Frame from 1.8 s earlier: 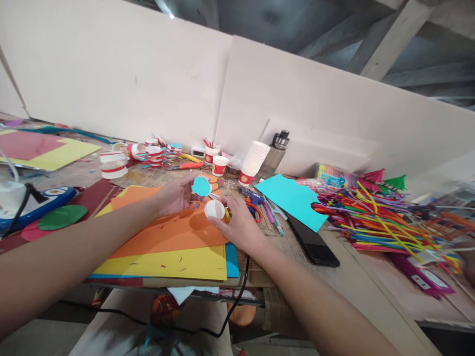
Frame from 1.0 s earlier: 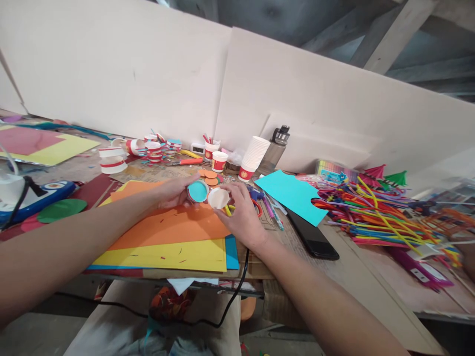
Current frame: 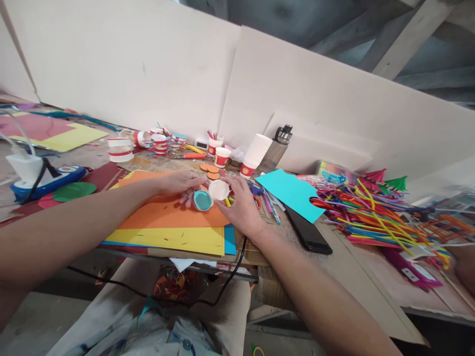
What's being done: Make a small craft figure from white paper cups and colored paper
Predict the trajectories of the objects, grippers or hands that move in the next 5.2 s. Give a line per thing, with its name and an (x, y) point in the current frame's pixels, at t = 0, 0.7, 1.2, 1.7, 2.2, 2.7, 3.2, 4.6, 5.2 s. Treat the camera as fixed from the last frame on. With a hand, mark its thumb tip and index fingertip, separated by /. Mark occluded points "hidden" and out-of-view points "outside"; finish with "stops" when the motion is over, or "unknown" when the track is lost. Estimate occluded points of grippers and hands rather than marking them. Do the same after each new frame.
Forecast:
white paper cup base: (219, 190) (219, 189) (223, 184) (214, 180) (210, 175) (205, 168) (203, 170) (206, 166) (200, 153)
scissors with yellow and red handles: (228, 202) (228, 202) (228, 202) (228, 202) (229, 195) (238, 185) (241, 176) (249, 178) (229, 189)
left hand: (210, 180)/(211, 194) (206, 185)/(204, 191) (213, 170)/(222, 187) (215, 183)/(223, 181) (210, 184)/(218, 171) (202, 166)/(213, 167) (216, 175)/(208, 167) (200, 152)/(214, 162) (198, 145)/(206, 149)
right hand: (218, 199)/(218, 181) (217, 198)/(220, 181) (220, 192)/(224, 175) (240, 182)/(240, 177) (233, 204)/(233, 196) (241, 195)/(236, 184) (230, 187)/(232, 171) (236, 179)/(238, 175) (218, 194)/(227, 203)

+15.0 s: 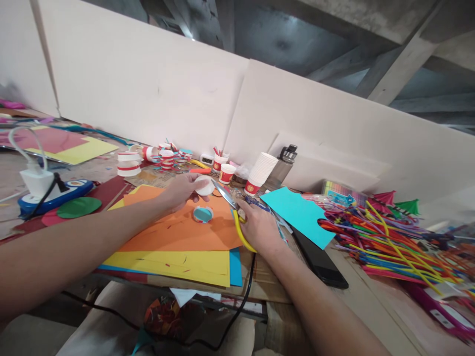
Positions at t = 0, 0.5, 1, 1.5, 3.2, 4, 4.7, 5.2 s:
white paper cup base: (204, 185) (204, 186) (204, 185) (200, 180) (202, 180) (207, 173) stops
scissors with yellow and red handles: (235, 209) (235, 209) (236, 209) (235, 210) (248, 207) (234, 214) stops
left hand: (212, 180)/(210, 186) (212, 180)/(210, 187) (212, 181)/(209, 187) (205, 178)/(206, 181) (211, 174)/(208, 172) (210, 176)/(211, 163) (212, 178)/(217, 171) (211, 178)/(220, 167)
right hand: (241, 215)/(235, 200) (243, 216)/(236, 208) (243, 217)/(236, 211) (236, 216)/(229, 209) (239, 207)/(237, 202) (224, 217)/(224, 221) (226, 218)/(222, 223) (226, 220)/(220, 222)

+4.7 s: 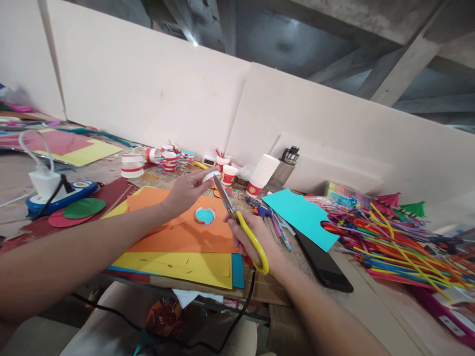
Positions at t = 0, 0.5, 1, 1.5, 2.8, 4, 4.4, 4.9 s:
white paper cup base: (211, 176) (213, 175) (212, 174) (210, 173) (208, 181) (205, 184) (202, 186) (208, 184)
scissors with yellow and red handles: (236, 215) (236, 216) (237, 217) (237, 218) (233, 219) (245, 213) (241, 216) (241, 215)
left hand: (215, 180)/(219, 173) (214, 180)/(222, 169) (210, 178)/(219, 165) (210, 182)/(219, 164) (207, 173)/(219, 174) (206, 177)/(212, 176) (207, 175)/(211, 178) (208, 177)/(216, 176)
right hand: (228, 219)/(225, 224) (229, 221)/(222, 223) (229, 223)/(222, 225) (227, 224)/(221, 227) (228, 224)/(229, 229) (235, 219)/(237, 207) (234, 220)/(234, 214) (233, 219)/(233, 217)

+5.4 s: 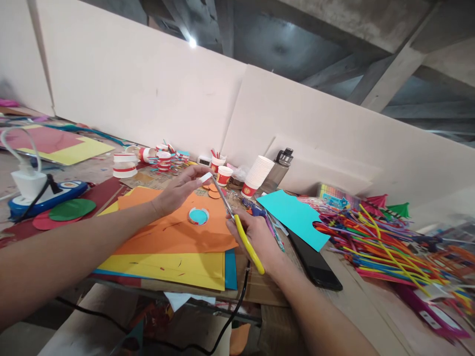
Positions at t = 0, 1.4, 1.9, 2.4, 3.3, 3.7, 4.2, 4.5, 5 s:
scissors with yellow and red handles: (235, 217) (233, 216) (234, 216) (232, 219) (231, 219) (228, 221) (225, 223) stops
right hand: (227, 223)/(228, 228) (231, 223)/(224, 221) (226, 224)/(232, 233) (225, 223)/(226, 234) (224, 223)/(226, 233) (224, 228)/(224, 235) (223, 229)/(223, 236) stops

